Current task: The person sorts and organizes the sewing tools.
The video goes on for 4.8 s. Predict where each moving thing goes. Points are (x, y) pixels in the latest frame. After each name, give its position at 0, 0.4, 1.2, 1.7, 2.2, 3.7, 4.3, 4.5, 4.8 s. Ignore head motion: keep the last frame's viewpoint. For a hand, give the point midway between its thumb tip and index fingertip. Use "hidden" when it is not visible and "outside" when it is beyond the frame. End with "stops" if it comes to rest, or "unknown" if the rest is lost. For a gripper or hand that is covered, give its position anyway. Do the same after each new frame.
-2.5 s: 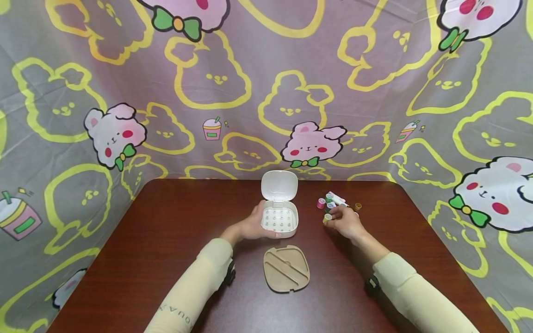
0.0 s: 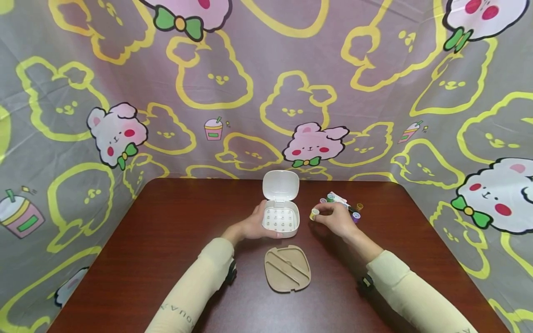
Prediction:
yellow thread spool: (314, 215) (312, 212) (307, 209) (303, 208) (299, 206) (291, 205) (286, 205) stops
right hand: (313, 216) (311, 214) (305, 211) (301, 209) (297, 208) (289, 205) (285, 205) stops

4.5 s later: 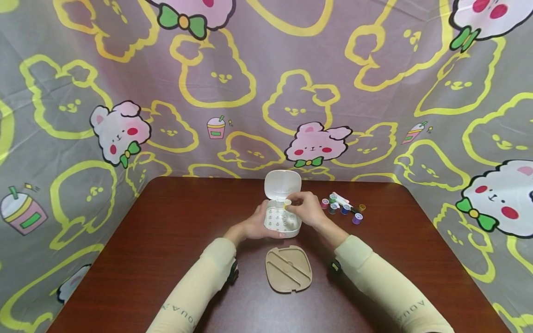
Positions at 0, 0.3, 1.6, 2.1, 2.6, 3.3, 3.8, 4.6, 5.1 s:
yellow thread spool: (286, 204) (284, 205) (274, 207) (273, 208) stops
right hand: (286, 205) (283, 205) (274, 208) (273, 208) (273, 211) (272, 210) (272, 211) (275, 211) (279, 214)

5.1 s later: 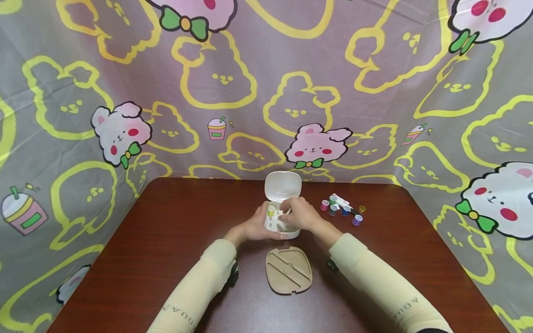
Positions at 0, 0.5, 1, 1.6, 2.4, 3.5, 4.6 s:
right hand: (279, 215) (284, 215) (287, 215) (290, 215) (296, 216) (315, 213) (329, 212)

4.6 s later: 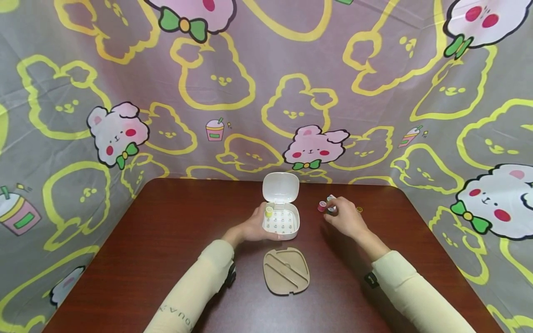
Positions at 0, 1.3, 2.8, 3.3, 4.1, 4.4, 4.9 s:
grey thread spool: (331, 211) (331, 211) (329, 212) (327, 213) (323, 214) stops

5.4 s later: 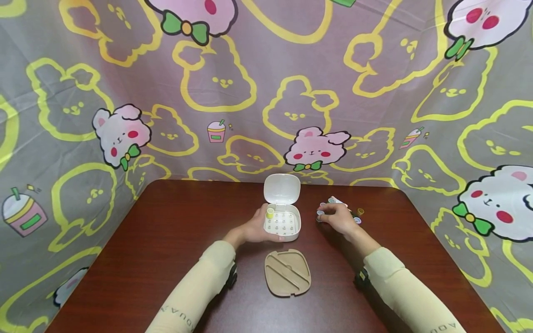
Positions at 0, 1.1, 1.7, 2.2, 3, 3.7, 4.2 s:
grey thread spool: (320, 216) (313, 214) (310, 214) (306, 214) (303, 214) (299, 213) (296, 213)
right hand: (318, 214) (312, 214) (308, 214) (304, 214) (301, 214) (297, 212) (295, 212)

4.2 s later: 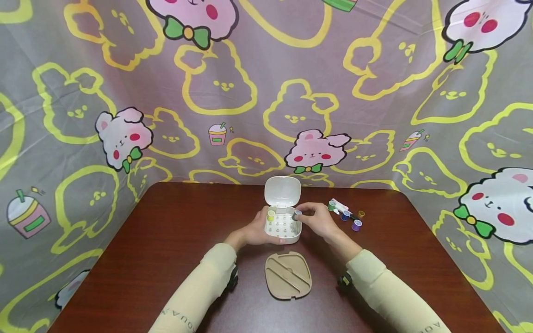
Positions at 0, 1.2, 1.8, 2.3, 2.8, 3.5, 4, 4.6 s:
grey thread spool: (297, 216) (288, 214) (287, 213) (285, 214) (284, 214) (283, 214) stops
right hand: (295, 215) (286, 213) (285, 213) (284, 213) (283, 213) (281, 213) stops

